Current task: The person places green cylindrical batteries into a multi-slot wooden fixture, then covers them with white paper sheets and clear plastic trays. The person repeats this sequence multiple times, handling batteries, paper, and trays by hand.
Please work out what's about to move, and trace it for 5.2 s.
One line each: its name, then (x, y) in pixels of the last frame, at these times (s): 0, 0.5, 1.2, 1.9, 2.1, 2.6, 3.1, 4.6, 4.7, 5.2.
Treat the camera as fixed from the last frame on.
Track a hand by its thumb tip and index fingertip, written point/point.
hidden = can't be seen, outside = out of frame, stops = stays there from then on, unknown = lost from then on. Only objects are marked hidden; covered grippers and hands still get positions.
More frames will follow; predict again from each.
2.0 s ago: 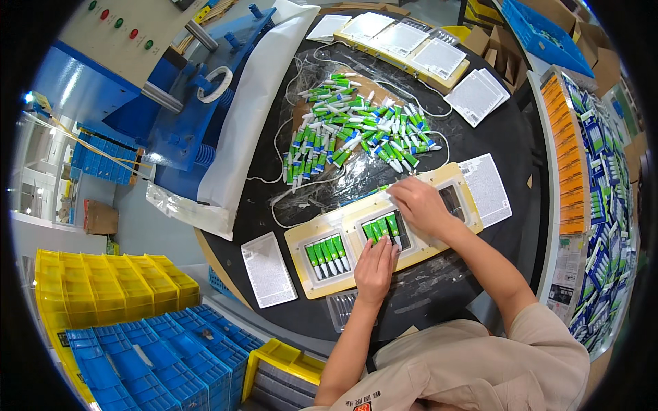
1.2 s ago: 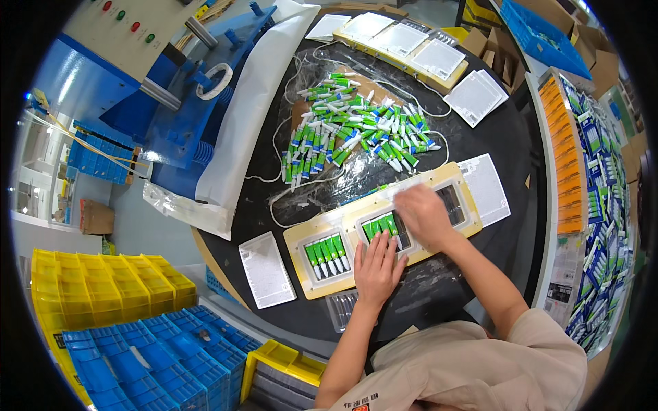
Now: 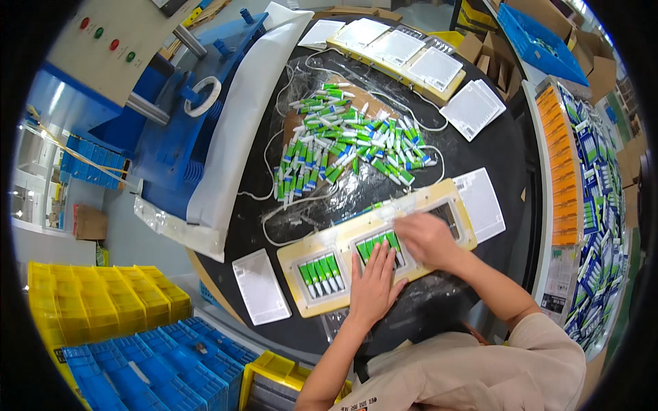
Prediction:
green and white tube: hidden hidden hidden hidden (377, 179) (421, 233) stops
green and white tube: hidden hidden hidden (396, 180) (451, 188) (432, 228) stops
green and white tube: hidden hidden hidden hidden hidden (399, 178) (400, 177) (440, 224) stops
green and white tube: hidden hidden hidden hidden hidden hidden hidden hidden (403, 152) (425, 220)
green and white tube: hidden hidden hidden hidden hidden hidden hidden hidden (404, 148) (439, 220)
left hand: (404, 276)/(391, 246) (393, 273)/(395, 256) (391, 275)/(390, 256) (366, 178)/(369, 172) (366, 185)/(362, 178) (408, 216)/(409, 217) (426, 263)/(421, 234) (409, 173)/(407, 165) (408, 173)/(405, 168) (430, 239)/(438, 223)
right hand: (406, 232)/(399, 223) (397, 241)/(393, 232) (395, 255)/(390, 242) (390, 175)/(399, 168) (451, 190)/(448, 186) (439, 247)/(435, 238) (412, 185)/(414, 180) (407, 151)/(410, 148) (414, 154)/(415, 150) (454, 236)/(452, 220)

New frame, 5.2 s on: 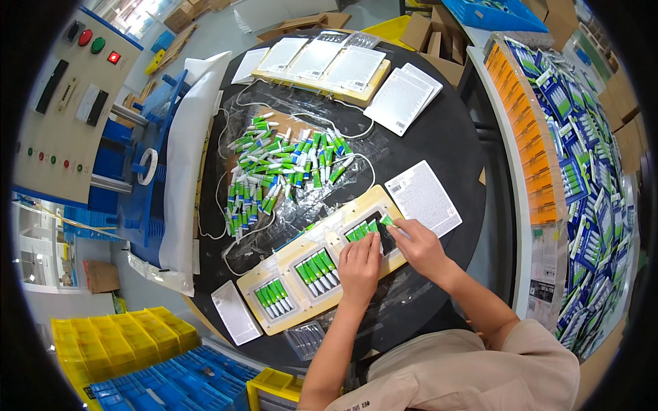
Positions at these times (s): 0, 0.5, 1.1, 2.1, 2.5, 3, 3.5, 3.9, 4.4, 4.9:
white printed card: (424, 199) (424, 199) (422, 203) (373, 247) (356, 270) stops
white printed card: (236, 311) (236, 311) (234, 308) (241, 306) (278, 296) (288, 288) (294, 280) (283, 286) (287, 292) (282, 292)
white printed card: hidden hidden hidden (220, 333) (220, 333) (220, 333) (227, 317) (215, 343) (311, 286) (315, 282)
left hand: (374, 249)/(376, 233) (395, 259)/(380, 231) (264, 327)/(240, 312) (262, 339)/(249, 324) (300, 322)/(290, 305) (321, 315)/(314, 297) (329, 310)/(314, 292) (319, 315)/(302, 293) (312, 292)/(290, 267) (308, 284)/(288, 261)
right hand: (400, 241)/(392, 226) (391, 243)/(385, 228) (443, 221)/(430, 205) (397, 258)/(383, 239) (329, 287)/(316, 262) (275, 307)/(264, 290) (262, 322)/(248, 311) (252, 330)/(239, 325) (349, 297)/(336, 287) (353, 300)/(333, 291)

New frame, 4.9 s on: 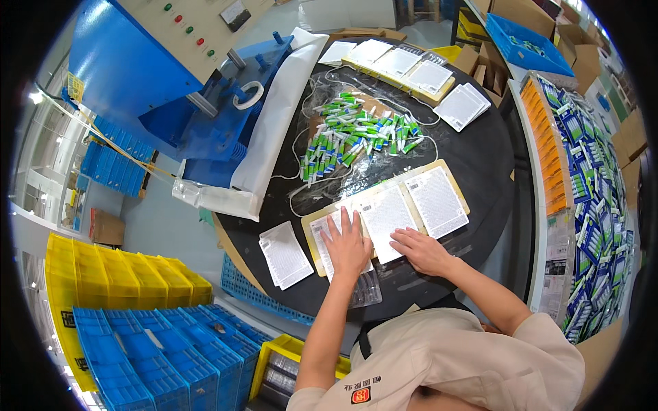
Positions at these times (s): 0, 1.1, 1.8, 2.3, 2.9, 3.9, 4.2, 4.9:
white printed card: (339, 242) (325, 246) (323, 243) (322, 244) (319, 247) (320, 250) (324, 245) (319, 244)
left hand: (365, 238)/(353, 212) (302, 241)/(299, 238) (313, 241)/(298, 235) (320, 243)/(303, 233) (316, 244)/(306, 231) (343, 280)/(338, 254) (339, 272)/(341, 250) (338, 269)/(339, 246)
right hand: (407, 254)/(393, 241) (344, 222)/(352, 221) (341, 216)/(352, 214) (344, 217)/(358, 211) (322, 242)/(312, 226) (343, 203)/(339, 190) (340, 206)/(342, 194) (339, 210)/(341, 195)

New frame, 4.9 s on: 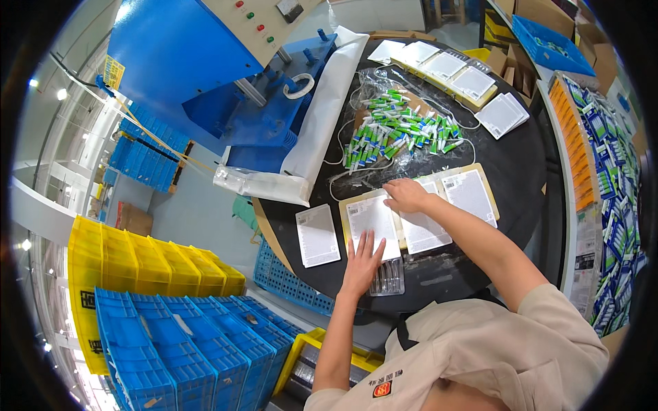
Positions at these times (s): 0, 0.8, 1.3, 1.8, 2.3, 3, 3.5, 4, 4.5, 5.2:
round black turntable: (396, 173) (396, 173) (396, 173) (400, 170) (409, 167) (396, 167) (400, 167) (406, 167) stops
white-backed sealed blister pack: (473, 82) (473, 82) (473, 82) (473, 82) (473, 82) (435, 209) (451, 214) (458, 192) (496, 184) hidden
white-backed sealed blister pack: (444, 66) (444, 66) (444, 66) (444, 66) (444, 66) (444, 66) (444, 66) (437, 206) hidden hidden
clear plastic blister tray: hidden hidden hidden hidden (427, 276) (427, 276) (427, 276) (427, 276) (425, 272) (409, 254)
left hand: (380, 261)/(383, 238) (370, 264)/(359, 243) (362, 274)/(349, 261) (371, 320)/(386, 320) (357, 314)/(374, 308) (281, 260)/(293, 262) (322, 286)/(329, 284) (417, 305)/(413, 297) (404, 299)/(405, 296) (397, 256)/(396, 253)
right hand: (384, 203)/(385, 188) (409, 230)/(407, 204) (533, 185)/(542, 176) (532, 213)/(526, 217) (531, 207)/(526, 189) (452, 247)/(443, 230) (469, 239)/(465, 224) (482, 227)/(476, 213) (529, 201)/(527, 191) (458, 284)/(456, 273)

